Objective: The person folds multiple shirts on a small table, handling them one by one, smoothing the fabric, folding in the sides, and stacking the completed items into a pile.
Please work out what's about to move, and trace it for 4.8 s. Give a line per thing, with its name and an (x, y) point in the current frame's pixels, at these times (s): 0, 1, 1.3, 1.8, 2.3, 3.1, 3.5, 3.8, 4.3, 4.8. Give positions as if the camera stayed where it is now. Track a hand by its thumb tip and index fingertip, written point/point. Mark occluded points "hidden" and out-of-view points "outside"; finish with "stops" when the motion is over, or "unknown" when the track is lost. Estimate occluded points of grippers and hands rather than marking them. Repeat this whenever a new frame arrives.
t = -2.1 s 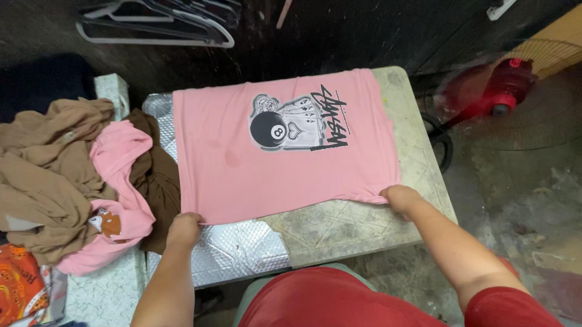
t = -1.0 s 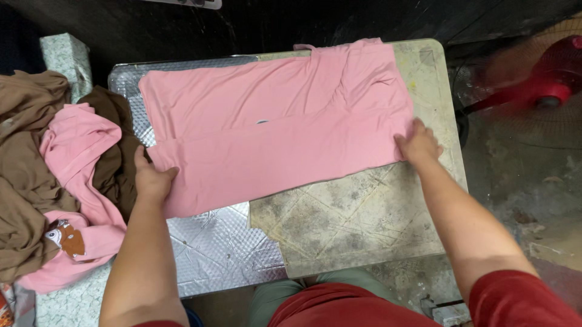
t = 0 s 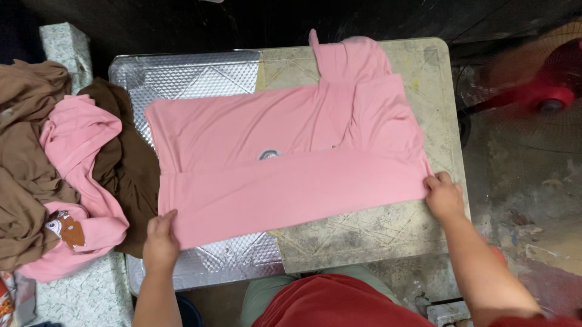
pink T-shirt with eight-ball print: (291, 159) (291, 173) (288, 179) (302, 173) (319, 165) (312, 165) (309, 155) (314, 144) (298, 149) (317, 168)
left hand: (171, 228)/(175, 209) (218, 218)/(196, 201) (317, 174)/(312, 156) (382, 123)/(374, 106) (396, 107)/(403, 91) (389, 207)/(388, 199) (293, 176)/(287, 162) (189, 125)/(190, 107) (193, 97)/(203, 92) (174, 172)/(187, 171)
right hand: (433, 190)/(425, 185) (415, 181)/(424, 160) (423, 177)/(426, 157) (405, 126)/(423, 107) (414, 111)/(407, 95) (411, 172)/(415, 159) (382, 166)/(396, 143) (395, 143)/(410, 127) (378, 54)/(397, 43) (466, 119)/(457, 112)

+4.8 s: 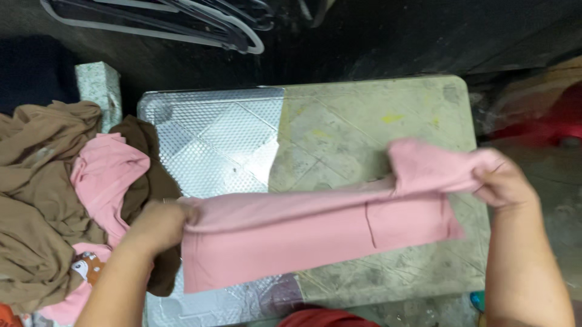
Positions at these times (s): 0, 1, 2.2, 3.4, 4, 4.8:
pink T-shirt with eight-ball print: (323, 223) (300, 240) (312, 247) (372, 249) (376, 238) (366, 252)
left hand: (178, 225)/(191, 223) (357, 240)/(359, 214) (185, 237)/(187, 230) (364, 286)/(342, 244) (312, 244)/(295, 236) (316, 239)/(297, 224)
right hand: (478, 172)/(468, 164) (416, 218)/(415, 187) (368, 224)/(377, 200) (366, 240)/(375, 210) (375, 246)/(374, 222) (391, 252)/(379, 220)

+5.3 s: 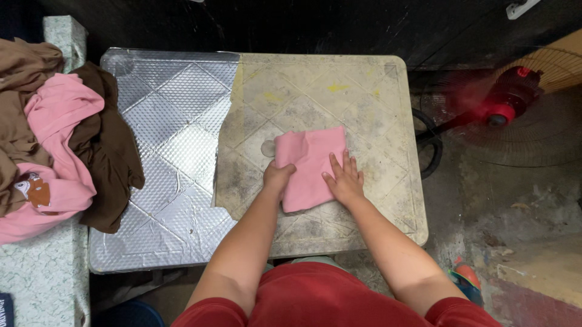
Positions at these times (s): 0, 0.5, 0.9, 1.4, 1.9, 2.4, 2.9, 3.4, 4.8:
pink T-shirt with eight-ball print: (311, 168) (216, 120) (233, 179) (244, 193) outside outside outside stops
light brown T-shirt with gray print: (18, 109) (18, 109) (18, 109) (18, 109) (18, 109) (18, 109) outside outside (311, 173)
left hand: (294, 167)/(287, 160) (240, 140)/(245, 120) (253, 210)/(241, 187) (231, 211)/(195, 185) outside outside outside (7, 261)/outside (103, 66)/(99, 53)
right hand: (322, 176)/(331, 155) (308, 165)/(311, 145) (270, 186)/(273, 164) (256, 196)/(259, 171) outside outside outside outside (519, 204)/(529, 186)

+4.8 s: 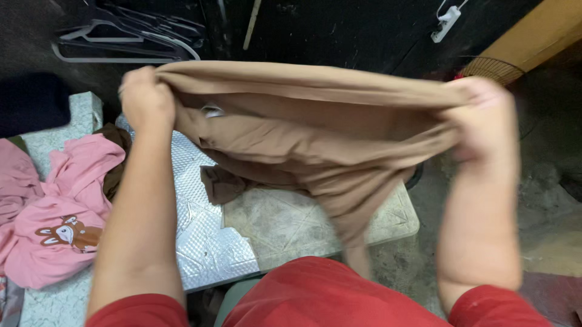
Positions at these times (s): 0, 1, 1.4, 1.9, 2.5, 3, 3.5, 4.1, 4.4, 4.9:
light brown T-shirt with gray print: (309, 141) (262, 180) (239, 171) (242, 175) (234, 176) (234, 176) (246, 124) (262, 191) (254, 208) (217, 14)
left hand: (159, 84)/(155, 76) (154, 189)/(158, 184) (125, 207)/(134, 200) (130, 218)/(136, 209) (135, 214)/(140, 208) (132, 217)/(136, 210) (24, 106)/(20, 93) (143, 188)/(148, 193) (180, 213)/(182, 215) outside
right hand: (444, 113)/(443, 97) (336, 197)/(326, 190) (327, 169)/(335, 156) (310, 152)/(312, 150) (316, 176)/(322, 159) (332, 160)/(336, 159) (444, 32)/(447, 27) (371, 149)/(365, 138) (315, 200)/(324, 190) outside

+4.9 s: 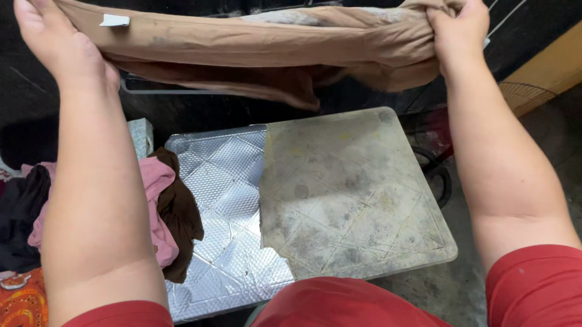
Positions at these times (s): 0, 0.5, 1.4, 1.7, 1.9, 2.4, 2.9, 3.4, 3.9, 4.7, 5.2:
light brown T-shirt with gray print: (264, 45) (306, 142) (274, 93) (255, 81) (286, 136) (280, 72) (277, 134) (292, 140) (293, 175) (291, 164) (289, 167)
left hand: outside (179, 159)/(184, 159) (112, 46)/(122, 44) (84, 56)/(99, 53) (149, 149)/(158, 152) (86, 57)/(99, 52) (129, 128)/(139, 125) (160, 192)/(165, 201) (207, 283)/(206, 284) (213, 208)/(180, 198) (206, 221)/(200, 208)
right hand: (429, 11)/(439, 2) (432, 153)/(418, 150) (409, 80)/(406, 66) (425, 103)/(410, 91) (410, 157)/(399, 149) (457, 38)/(449, 33) (401, 130)/(396, 123) (415, 162)/(413, 164) (400, 224)/(393, 225) (370, 154)/(386, 131) (408, 185)/(402, 185)

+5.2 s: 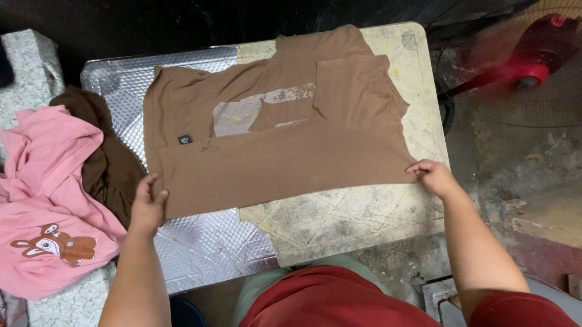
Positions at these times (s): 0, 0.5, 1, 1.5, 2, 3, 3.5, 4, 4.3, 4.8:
light brown T-shirt with gray print: (277, 132) (284, 141) (285, 173) (278, 176) (298, 183) (293, 156) (290, 146) (294, 144) (288, 143) (280, 188)
left hand: (166, 191)/(158, 174) (169, 205)/(169, 187) (194, 227)/(184, 212) (334, 136)/(323, 126) (356, 160)/(355, 142) (180, 113)/(191, 97) (182, 83)/(177, 86) (202, 96)/(207, 93) (176, 112)/(186, 106) (181, 203)/(187, 199)
right hand: (416, 173)/(409, 172) (416, 176)/(412, 177) (407, 182)/(409, 178) (389, 120)/(396, 101) (436, 139)/(426, 116) (364, 148)/(365, 146) (362, 125)/(369, 108) (359, 49)/(375, 41) (391, 54)/(387, 42) (380, 168)/(380, 154)

